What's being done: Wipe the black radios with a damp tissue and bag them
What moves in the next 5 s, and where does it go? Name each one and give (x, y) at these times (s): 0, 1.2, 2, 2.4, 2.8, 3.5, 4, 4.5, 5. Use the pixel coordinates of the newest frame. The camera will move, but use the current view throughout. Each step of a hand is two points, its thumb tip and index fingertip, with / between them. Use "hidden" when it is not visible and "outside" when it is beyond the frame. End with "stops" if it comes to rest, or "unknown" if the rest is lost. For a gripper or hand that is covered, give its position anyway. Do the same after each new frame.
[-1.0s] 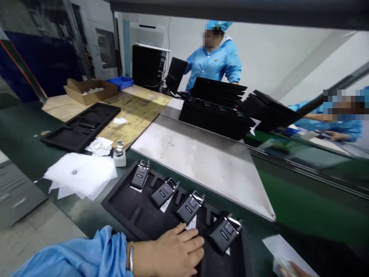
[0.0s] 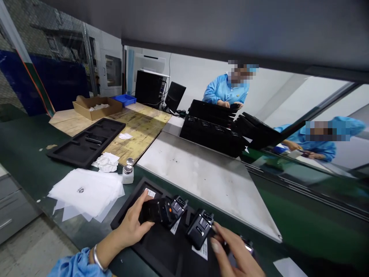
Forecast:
black radio: (158, 211) (153, 189) stops
black radio: (199, 229) (199, 229) (199, 229) (199, 229) (199, 229) (215, 242) (220, 265) (214, 233) (204, 219)
left hand: (150, 219)/(145, 191) (142, 206)/(141, 196) (179, 216)/(180, 211) (169, 198)/(177, 207) (175, 228)/(172, 229) (212, 252)/(217, 217) outside/(220, 231) (203, 242)/(197, 209) (191, 248)/(197, 242)
right hand: (206, 238)/(205, 222) (159, 168)/(164, 174) (198, 223)/(192, 219) (195, 226)/(189, 221) (222, 252)/(216, 246) outside outside/(241, 274) (212, 222)/(223, 222) (211, 212)/(229, 216)

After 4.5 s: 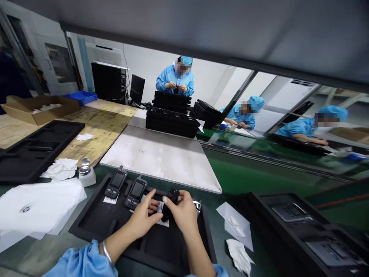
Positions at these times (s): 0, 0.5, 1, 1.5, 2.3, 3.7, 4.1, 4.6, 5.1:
black radio: (170, 205) (161, 196) stops
white tissue: (239, 256) (239, 256) (239, 256) (239, 256) (238, 251) (194, 217) (167, 189) (158, 201) (169, 187)
left hand: (160, 216)/(156, 191) (152, 225)/(158, 218) (152, 228)/(158, 222) (154, 226)/(159, 222) (200, 274)/(208, 252) (197, 264)/(197, 240) (173, 248)/(168, 219) (168, 246)/(166, 222) (167, 248)/(167, 223)
right hand: (167, 197)/(177, 194) (168, 189)/(182, 188) (183, 216)/(199, 209) (201, 213)/(192, 211) (244, 257)/(243, 251) (203, 216)/(193, 209) (170, 195)/(162, 193) (168, 198)/(160, 196) (171, 192)/(163, 191)

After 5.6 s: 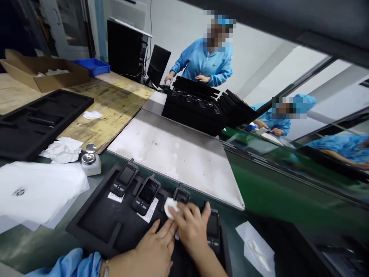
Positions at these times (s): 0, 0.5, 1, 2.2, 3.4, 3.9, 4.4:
black radio: (125, 178) (125, 178) (125, 178) (125, 178) (104, 255) hidden hidden
white tissue: (171, 207) (156, 190) hidden (119, 180) hidden hidden hidden
left hand: (178, 267)/(179, 236) (143, 246)/(146, 215) (142, 243)/(145, 214) (122, 217)/(123, 197) outside/(116, 221) (46, 216)/(48, 217) (53, 210)/(56, 215)
right hand: (187, 209)/(176, 205) (156, 196)/(145, 191) unknown

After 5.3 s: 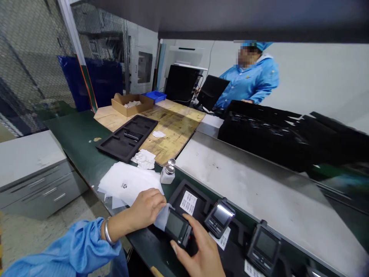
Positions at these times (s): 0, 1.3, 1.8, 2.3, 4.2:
black radio: (220, 218) (214, 218) (202, 217) (189, 216) hidden
translucent white bag: (161, 216) (200, 198) (194, 200) stops
translucent white bag: hidden hidden (146, 192) (142, 196) (240, 253)
left hand: (166, 204)/(166, 209) (197, 216)/(200, 184) (145, 201)/(145, 199) (149, 198)/(151, 202) (262, 254)/(262, 229)
right hand: (178, 235)/(185, 214) (242, 223)/(215, 196) unknown

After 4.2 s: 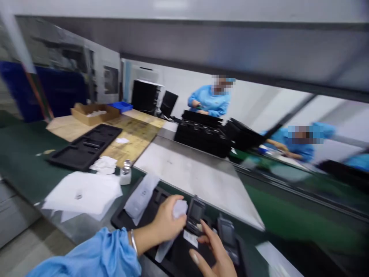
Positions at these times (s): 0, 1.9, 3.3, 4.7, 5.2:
black radio: (195, 215) hidden (163, 204) hidden hidden
black radio: (228, 237) (228, 237) (228, 237) (231, 250) hidden
translucent white bag: (173, 223) (171, 204) stops
translucent white bag: hidden (101, 197) (161, 211) (170, 204) (170, 204)
left hand: (183, 217)/(184, 200) (102, 198)/(105, 201) (170, 210)/(164, 179) (148, 199)/(150, 200) (104, 203)/(106, 196)

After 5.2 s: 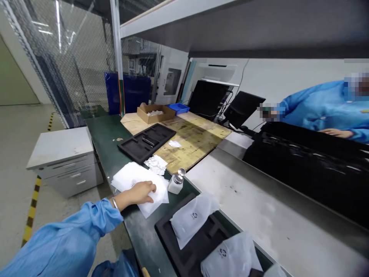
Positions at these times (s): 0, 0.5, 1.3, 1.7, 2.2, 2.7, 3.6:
black radio: hidden hidden (169, 212) (166, 217) (169, 218) (230, 240) outside
translucent white bag: (151, 194) (151, 195) (147, 200) (154, 207) (168, 217) (224, 240) outside
left hand: (151, 200)/(154, 194) (151, 195)/(151, 199) (151, 198)/(152, 202) (153, 204)/(155, 209) (162, 218)/(177, 196) (260, 259)/(263, 234) (235, 229)/(228, 216)

